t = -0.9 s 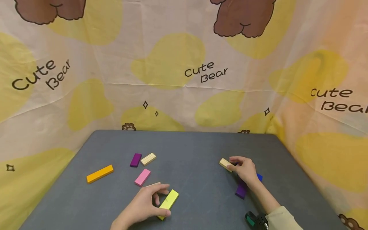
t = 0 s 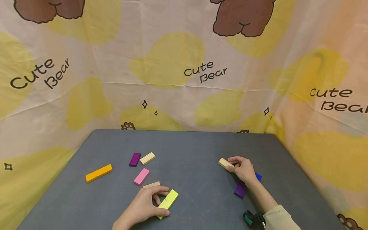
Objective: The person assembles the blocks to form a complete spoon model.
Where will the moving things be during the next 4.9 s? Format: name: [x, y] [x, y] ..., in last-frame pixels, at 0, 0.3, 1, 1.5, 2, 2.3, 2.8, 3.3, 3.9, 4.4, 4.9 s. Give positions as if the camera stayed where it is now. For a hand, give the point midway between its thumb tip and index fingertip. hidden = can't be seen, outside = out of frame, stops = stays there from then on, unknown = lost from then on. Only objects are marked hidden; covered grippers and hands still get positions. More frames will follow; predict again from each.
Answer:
long yellow block: [168, 204] [168, 204] [171, 200] [180, 190] [186, 173] [188, 170] [188, 171] [189, 171] [195, 172] stops
left hand: [167, 202] [168, 202] [168, 197] [177, 188] [184, 169] [186, 167] [184, 170] [186, 170] [191, 172] [189, 169] [191, 174]

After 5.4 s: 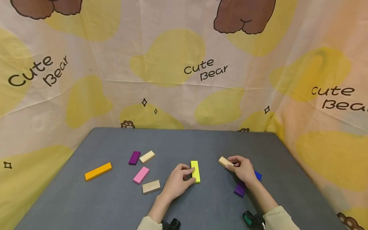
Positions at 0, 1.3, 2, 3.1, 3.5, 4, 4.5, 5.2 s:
natural wood block: [226, 163] [224, 162] [196, 155] [194, 158] stops
right hand: [226, 163] [223, 164] [196, 156] [194, 157] [194, 157] [194, 157] [194, 157] [207, 151]

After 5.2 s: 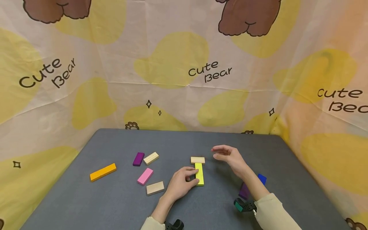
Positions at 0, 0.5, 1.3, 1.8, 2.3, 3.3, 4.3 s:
dark purple block: [244, 191] [244, 191] [245, 189] [245, 189] [245, 189] [227, 192] [204, 193]
right hand: [211, 153] [241, 169] [243, 187] [243, 190] [243, 190] [225, 192] [201, 193]

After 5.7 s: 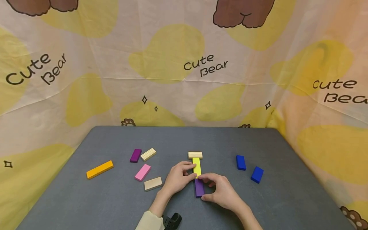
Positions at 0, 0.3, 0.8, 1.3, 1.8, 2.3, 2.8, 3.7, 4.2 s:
right hand: [197, 189] [198, 188] [198, 188] [198, 188] [198, 187] [198, 188] [231, 173] [254, 177] [255, 178]

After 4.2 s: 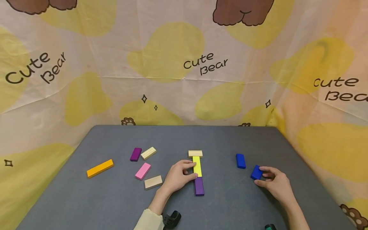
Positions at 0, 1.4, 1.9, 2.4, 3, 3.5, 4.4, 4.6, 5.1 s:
blue block: [257, 172] [232, 175] [209, 192] [202, 202] [202, 205] stops
right hand: [255, 176] [232, 178] [208, 194] [200, 205] [199, 206] stops

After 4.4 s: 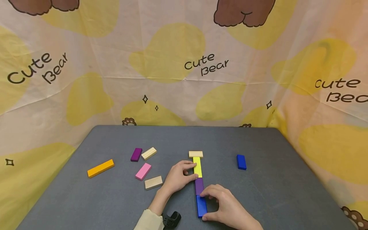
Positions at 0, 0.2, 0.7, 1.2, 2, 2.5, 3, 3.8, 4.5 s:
left hand: [195, 170] [195, 171] [196, 172] [196, 171] [196, 172] [196, 172] [196, 172] [196, 172] [164, 165]
right hand: [198, 208] [198, 208] [197, 208] [203, 200] [225, 175] [238, 162] [239, 160] [198, 182] [196, 184]

